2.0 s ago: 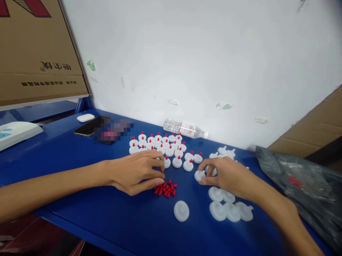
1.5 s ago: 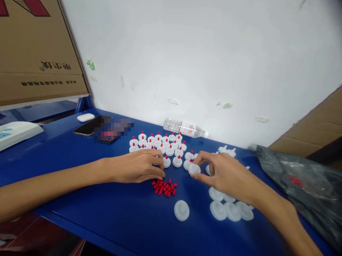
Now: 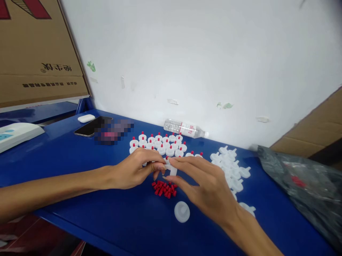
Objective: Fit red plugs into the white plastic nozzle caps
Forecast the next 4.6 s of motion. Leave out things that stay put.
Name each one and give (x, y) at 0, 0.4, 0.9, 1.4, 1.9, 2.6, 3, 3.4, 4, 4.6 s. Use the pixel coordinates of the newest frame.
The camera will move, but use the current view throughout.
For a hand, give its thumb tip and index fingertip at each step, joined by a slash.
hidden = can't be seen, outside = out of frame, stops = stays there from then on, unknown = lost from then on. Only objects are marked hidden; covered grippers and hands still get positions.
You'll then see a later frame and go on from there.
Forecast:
white nozzle cap: (173, 169) (171, 169) (205, 151) (198, 165) stops
white nozzle cap: hidden hidden hidden hidden (212, 162) (202, 154) (179, 164) (172, 167) (166, 167) (164, 170)
small red plug: (163, 168) (164, 167) (197, 152) (200, 160) stops
small red plug: hidden hidden hidden hidden hidden (160, 164) (162, 164) (164, 163) (158, 163) (180, 156)
left hand: (166, 164)/(164, 175) (168, 166)/(162, 177) (164, 163)/(166, 168) (163, 176)/(166, 177) (152, 173)/(173, 183) (161, 168)/(164, 168) (163, 165)/(169, 162) (164, 167)/(169, 162) (162, 166)/(161, 171) (163, 169)/(156, 180)
right hand: (170, 176)/(168, 162) (173, 174)/(166, 164) (203, 152)/(199, 151) (200, 162)/(199, 162) (207, 166)/(209, 164) (201, 156)/(200, 150) (179, 172)/(178, 158) (169, 176)/(171, 160) (167, 171)/(168, 160) (167, 174)/(168, 172)

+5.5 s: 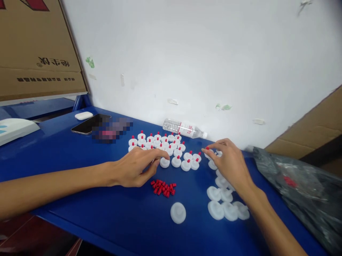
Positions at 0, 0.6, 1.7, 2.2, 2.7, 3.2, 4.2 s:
white nozzle cap: (209, 153) (195, 150) stops
white nozzle cap: hidden hidden hidden (215, 149) (207, 146) (189, 155) (173, 169)
small red plug: (207, 149) (198, 146) stops
left hand: (157, 162)/(168, 160) (158, 172)/(166, 174) (157, 172)/(177, 172) (157, 168)/(178, 168) (162, 174)/(176, 170) (162, 170)/(178, 165) (166, 168)/(166, 170)
right hand: (206, 147)/(207, 149) (206, 150)/(200, 145) (207, 154)/(207, 155) (213, 148)/(208, 141) (204, 147)/(206, 138) (187, 162)/(184, 148) (171, 175)/(174, 169)

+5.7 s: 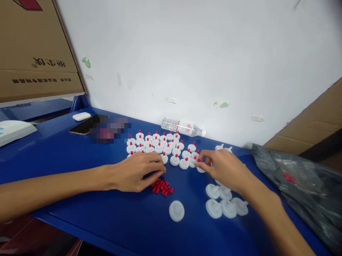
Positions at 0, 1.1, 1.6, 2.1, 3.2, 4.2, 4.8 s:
white nozzle cap: (201, 168) (191, 161) stops
white nozzle cap: hidden (214, 162) (209, 161) (194, 150) (171, 166) (174, 161) (171, 168)
small red plug: (199, 161) (193, 156) stops
left hand: (161, 173)/(164, 177) (158, 178)/(163, 180) (160, 176)/(162, 179) (162, 168)/(166, 167) (161, 162)/(169, 161) (160, 160)/(168, 157) (153, 163)/(165, 168)
right hand: (197, 162)/(201, 165) (208, 162)/(212, 162) (208, 161)/(209, 160) (194, 155)/(193, 147) (170, 171)/(166, 156) (174, 166)/(170, 152) (170, 172)/(166, 159)

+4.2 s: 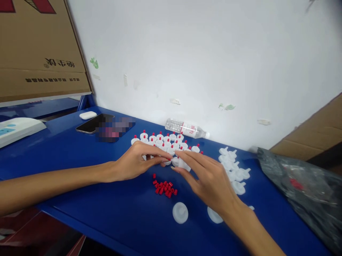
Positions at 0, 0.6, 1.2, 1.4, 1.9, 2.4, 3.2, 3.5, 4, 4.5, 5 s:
white nozzle cap: (180, 163) (177, 169) (208, 157) (200, 171) stops
white nozzle cap: hidden hidden hidden hidden (225, 163) (222, 159) (182, 166) (178, 169) (175, 172) (218, 149) (207, 165)
small red plug: (169, 159) (167, 167) (203, 154) (201, 163) (203, 168) stops
small red plug: hidden hidden hidden hidden (163, 172) (164, 169) (167, 166) (168, 167) (190, 156) (209, 146) (209, 151)
left hand: (165, 160)/(174, 158) (159, 164)/(171, 169) (159, 177)/(148, 178) (158, 177)/(148, 178) (160, 173)/(156, 174) (163, 169)/(164, 169) (166, 169)/(167, 165) (166, 170)/(167, 166) (164, 170)/(163, 177) (154, 220)/(141, 211) (165, 171)/(149, 176)
right hand: (179, 167)/(176, 153) (176, 173)/(172, 160) (205, 155)/(205, 154) (200, 164)/(203, 166) (223, 159)/(227, 160) (220, 160)/(220, 154) (175, 174)/(176, 161) (173, 176)/(174, 160) (170, 178)/(169, 164) (211, 149)/(212, 147) (209, 154)/(212, 160)

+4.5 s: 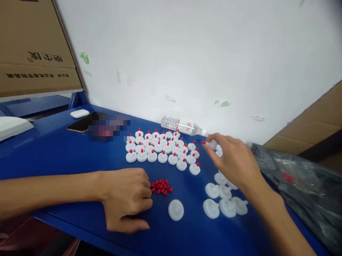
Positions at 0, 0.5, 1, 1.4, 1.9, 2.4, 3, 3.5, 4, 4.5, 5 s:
white nozzle cap: (212, 145) (201, 161) stops
white nozzle cap: (176, 210) (176, 210) (176, 210) (176, 210) (177, 206) (178, 163) (170, 167) (168, 170) (168, 171) (169, 166) (197, 132)
small red plug: (204, 143) (204, 148) (204, 153) (205, 157) stops
small red plug: hidden hidden hidden hidden hidden hidden (158, 165) (159, 167) (160, 169) (180, 144) (193, 128)
left hand: (148, 219)/(135, 211) (159, 169)/(144, 175) (155, 179)/(142, 181) (159, 174)/(146, 173) (162, 177)/(151, 171) (161, 169)/(162, 164) (162, 171)/(168, 159) (160, 172)/(164, 167) (161, 171)/(156, 172) (162, 169)/(160, 170) (155, 167)/(162, 167)
right hand: (205, 145)/(207, 143) (204, 151)/(207, 156) (191, 158)/(196, 171) (185, 231)/(169, 207) (177, 222)/(175, 203) (174, 170)/(171, 159) (166, 176)/(162, 161) (164, 179)/(164, 163) (165, 179)/(161, 160) (174, 170)/(167, 161) (193, 132)/(194, 132)

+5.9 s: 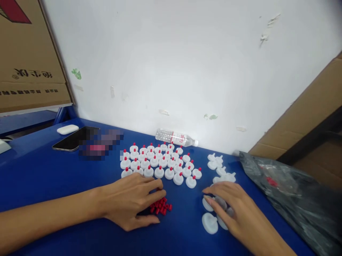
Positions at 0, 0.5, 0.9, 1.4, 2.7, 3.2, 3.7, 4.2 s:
white nozzle cap: (208, 203) (210, 200) (210, 181) (186, 169) (174, 195) (174, 193) (191, 147) (182, 147)
small red plug: hidden hidden hidden (157, 173) (162, 200) (164, 196) (192, 143) (181, 144)
left hand: (156, 221)/(164, 198) (159, 215)/(165, 200) (143, 202)/(144, 201) (159, 176)/(157, 175) (154, 192)/(165, 201) (158, 190)/(165, 198) (154, 176)/(160, 178) (155, 183)/(161, 184)
right hand: (209, 200)/(202, 192) (207, 204)/(203, 193) (209, 186)/(204, 168) (182, 174)/(178, 163) (169, 205)/(171, 203) (169, 202)/(167, 193) (191, 144)/(192, 145) (179, 146)/(181, 146)

